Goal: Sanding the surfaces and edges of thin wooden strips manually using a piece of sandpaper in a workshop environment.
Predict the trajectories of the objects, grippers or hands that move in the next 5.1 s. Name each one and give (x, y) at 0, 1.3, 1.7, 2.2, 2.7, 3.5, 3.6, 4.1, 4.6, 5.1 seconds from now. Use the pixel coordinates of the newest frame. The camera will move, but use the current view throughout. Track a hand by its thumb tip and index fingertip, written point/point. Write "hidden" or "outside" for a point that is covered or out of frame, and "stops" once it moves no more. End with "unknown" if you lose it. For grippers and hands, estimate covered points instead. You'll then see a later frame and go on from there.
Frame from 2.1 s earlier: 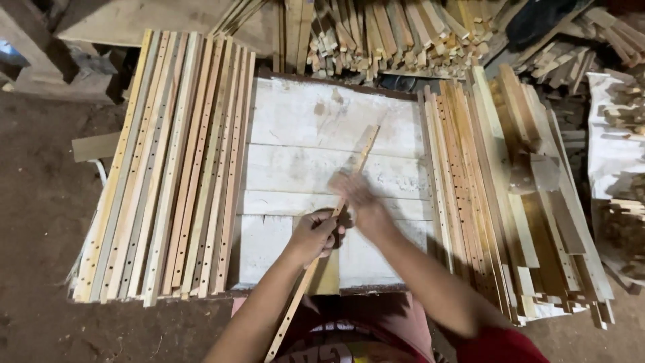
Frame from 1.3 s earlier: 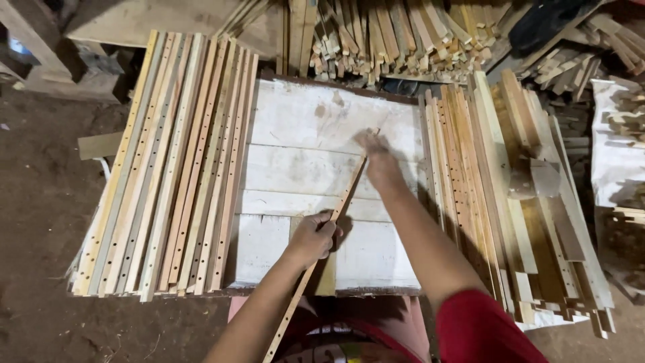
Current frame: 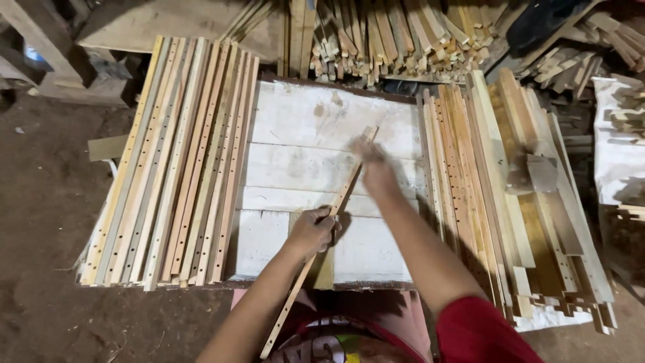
piece of brown sandpaper: (363, 148) (371, 145) (343, 188) (373, 137) (374, 140) (375, 141) (360, 168) (383, 146) (375, 148) (355, 174)
left hand: (333, 217)/(332, 211) (330, 218)/(327, 213) (332, 222)/(329, 216) (331, 224)/(325, 218) (337, 225)/(328, 217) (327, 228)/(323, 224) (328, 227)/(324, 224) (332, 231)/(330, 221) (336, 229)/(329, 220) (330, 224)/(333, 229)
right hand: (366, 163)/(352, 148) (374, 165)/(361, 143) (356, 203)/(337, 184) (377, 155)/(363, 136) (380, 160)/(364, 141) (378, 161)/(364, 142) (364, 189)/(351, 167) (385, 164)/(372, 143) (381, 168)/(364, 146) (366, 191)/(348, 172)

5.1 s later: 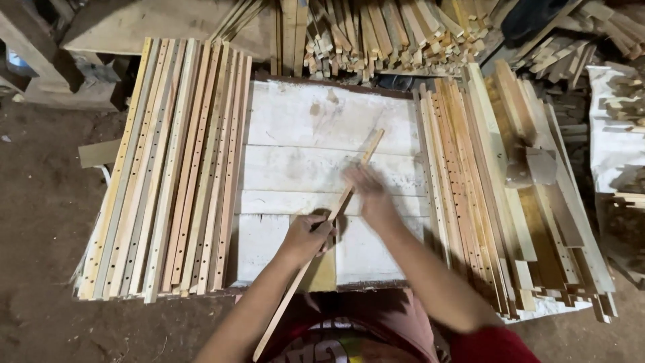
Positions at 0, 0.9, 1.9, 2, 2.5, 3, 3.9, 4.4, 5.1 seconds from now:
thin wooden strip with drilled holes: (326, 227) (331, 227) (332, 225) (332, 224) (333, 228) (339, 187) (317, 215) (317, 219) (323, 223)
piece of brown sandpaper: (354, 174) (380, 138) (346, 195) (366, 165) (351, 199) (364, 204) (358, 162) (321, 211) (334, 191)
left hand: (330, 226)/(333, 231) (341, 234)/(335, 221) (334, 237)/(334, 224) (335, 236)/(335, 224) (334, 236)/(334, 223) (339, 176)/(345, 184) (304, 233)/(315, 231) (312, 235)/(316, 229) (330, 210)/(334, 215)
right hand: (366, 191)/(347, 172) (382, 159)/(370, 136) (357, 211)/(337, 194) (370, 185)/(356, 166) (357, 216)/(341, 196) (353, 222)/(357, 204) (361, 153)/(364, 156) (340, 227)/(312, 212) (347, 203)/(330, 187)

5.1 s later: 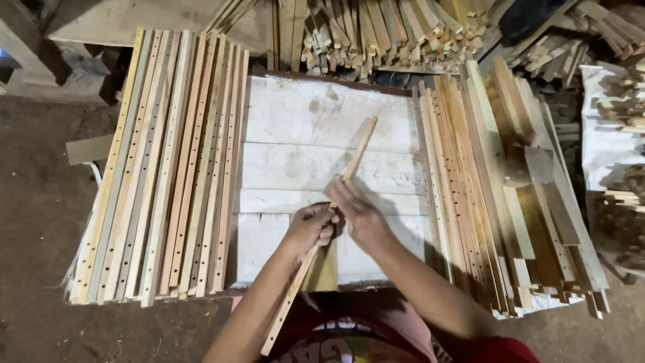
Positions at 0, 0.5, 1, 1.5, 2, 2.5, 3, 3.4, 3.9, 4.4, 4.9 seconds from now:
piece of brown sandpaper: (338, 190) (350, 169) (367, 124) (365, 133) (349, 170) (369, 127) (373, 130) (339, 192) (374, 118) (367, 146) (340, 200)
left hand: (332, 209)/(336, 213) (334, 211)/(339, 216) (333, 210)/(338, 215) (333, 209)/(340, 216) (334, 211)/(340, 218) (332, 212)/(336, 215) (339, 219)/(337, 214) (339, 220)/(339, 216) (326, 225)/(332, 223) (332, 226)/(338, 228) (335, 230)/(331, 220)
right hand: (351, 201)/(334, 185) (356, 181)/(345, 161) (372, 145)/(357, 128) (374, 153)/(357, 132) (361, 188)/(342, 168) (376, 145)/(360, 125) (380, 149)/(362, 130) (357, 208)/(335, 193) (372, 133)/(364, 119) (375, 162)/(355, 145) (355, 211)/(336, 197)

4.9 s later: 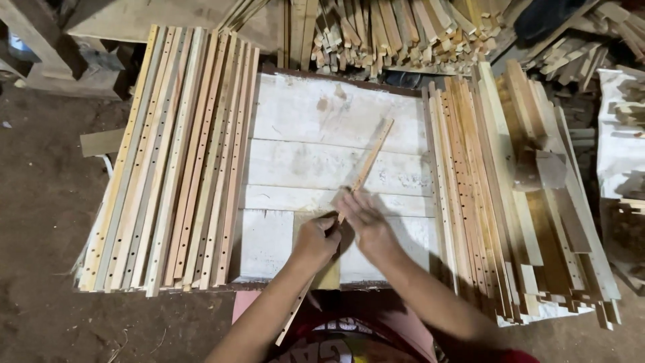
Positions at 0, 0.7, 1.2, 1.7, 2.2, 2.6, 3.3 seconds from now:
piece of brown sandpaper: (346, 199) (367, 163) (361, 165) (384, 126) (361, 169) (347, 192) (379, 142)
left hand: (340, 228)/(337, 219) (343, 231)/(338, 221) (327, 227)/(329, 234) (326, 226)/(331, 228) (336, 226)/(334, 220) stops
right hand: (361, 211)/(342, 195) (378, 177)/(362, 159) (360, 182)/(351, 166) (387, 142)/(373, 125) (366, 190)/(349, 174) (361, 210)/(342, 189) (393, 153)/(374, 128)

